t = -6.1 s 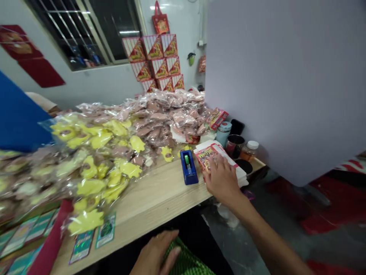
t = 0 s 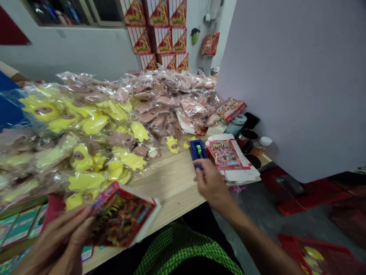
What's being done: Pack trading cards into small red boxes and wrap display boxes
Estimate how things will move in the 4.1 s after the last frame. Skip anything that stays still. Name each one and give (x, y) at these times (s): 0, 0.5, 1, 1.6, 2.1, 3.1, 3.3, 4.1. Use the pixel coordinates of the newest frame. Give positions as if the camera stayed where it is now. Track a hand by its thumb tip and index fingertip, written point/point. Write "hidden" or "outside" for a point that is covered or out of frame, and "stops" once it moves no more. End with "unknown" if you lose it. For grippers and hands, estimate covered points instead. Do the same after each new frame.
small red printed box: hidden (136, 192) (137, 192) (137, 190) (139, 190) (139, 183) (134, 187) (155, 207)
right hand: (196, 173)/(189, 166) (201, 167)/(205, 156) (198, 161)/(205, 149) (196, 162)/(195, 162) (194, 165)/(200, 170) (124, 196)/(136, 165) (126, 197)/(140, 162) (186, 133)/(182, 126)

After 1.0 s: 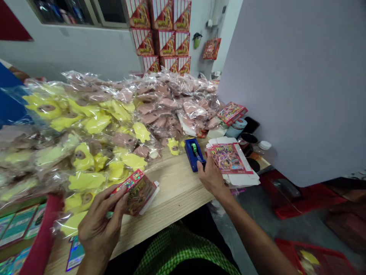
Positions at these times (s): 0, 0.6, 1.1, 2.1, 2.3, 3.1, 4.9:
small red printed box: (139, 192) (139, 191) (138, 192) (119, 196) (114, 199) (153, 210) (149, 214)
left hand: (125, 195)/(127, 187) (126, 192)/(129, 185) (131, 194)/(134, 190) (128, 199)/(130, 190) (129, 198)/(133, 190) (129, 202)/(129, 200) (164, 198)/(151, 189)
right hand: (199, 163)/(206, 151) (197, 164)/(196, 164) (195, 167)/(201, 172) (127, 196)/(138, 165) (130, 197)/(143, 162) (188, 135)/(184, 127) (159, 178)/(153, 177)

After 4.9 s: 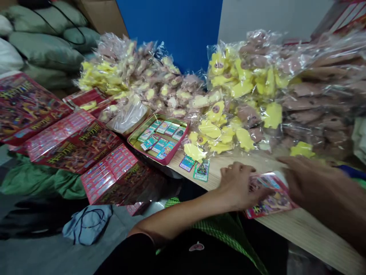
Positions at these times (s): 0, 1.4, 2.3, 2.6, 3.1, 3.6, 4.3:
small red printed box: (271, 194) (264, 194) (264, 194) (278, 192) (276, 167) (272, 165) (278, 168)
blue and orange trading card: hidden hidden (252, 168) (333, 175) (295, 161) hidden hidden
green-bordered trading card: (202, 170) (207, 164) (206, 168) stops
left hand: (274, 193)/(255, 174) (178, 164)/(185, 161) (243, 162)/(237, 162) (283, 219)/(281, 174) (282, 186)/(250, 145) (275, 182)/(240, 147) (255, 175)/(260, 169)
right hand: (283, 173)/(272, 166) (213, 175)/(207, 168) (261, 170)/(253, 176) outside/(356, 164) (299, 184)/(288, 165) (285, 175)/(282, 160) (291, 184)/(282, 173)

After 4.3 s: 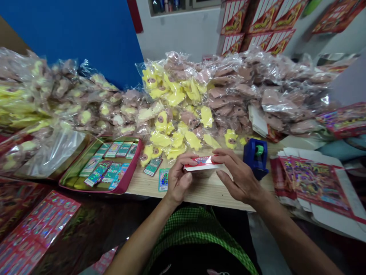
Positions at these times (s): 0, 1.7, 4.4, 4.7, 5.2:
small red printed box: (201, 163) (235, 158) hidden hidden hidden
small red printed box: (316, 183) (316, 183) hidden (297, 177) (219, 158)
left hand: (193, 173)/(197, 166) (217, 168)/(224, 165) (168, 163)/(167, 154) (219, 181)/(225, 180) (238, 183)/(236, 161)

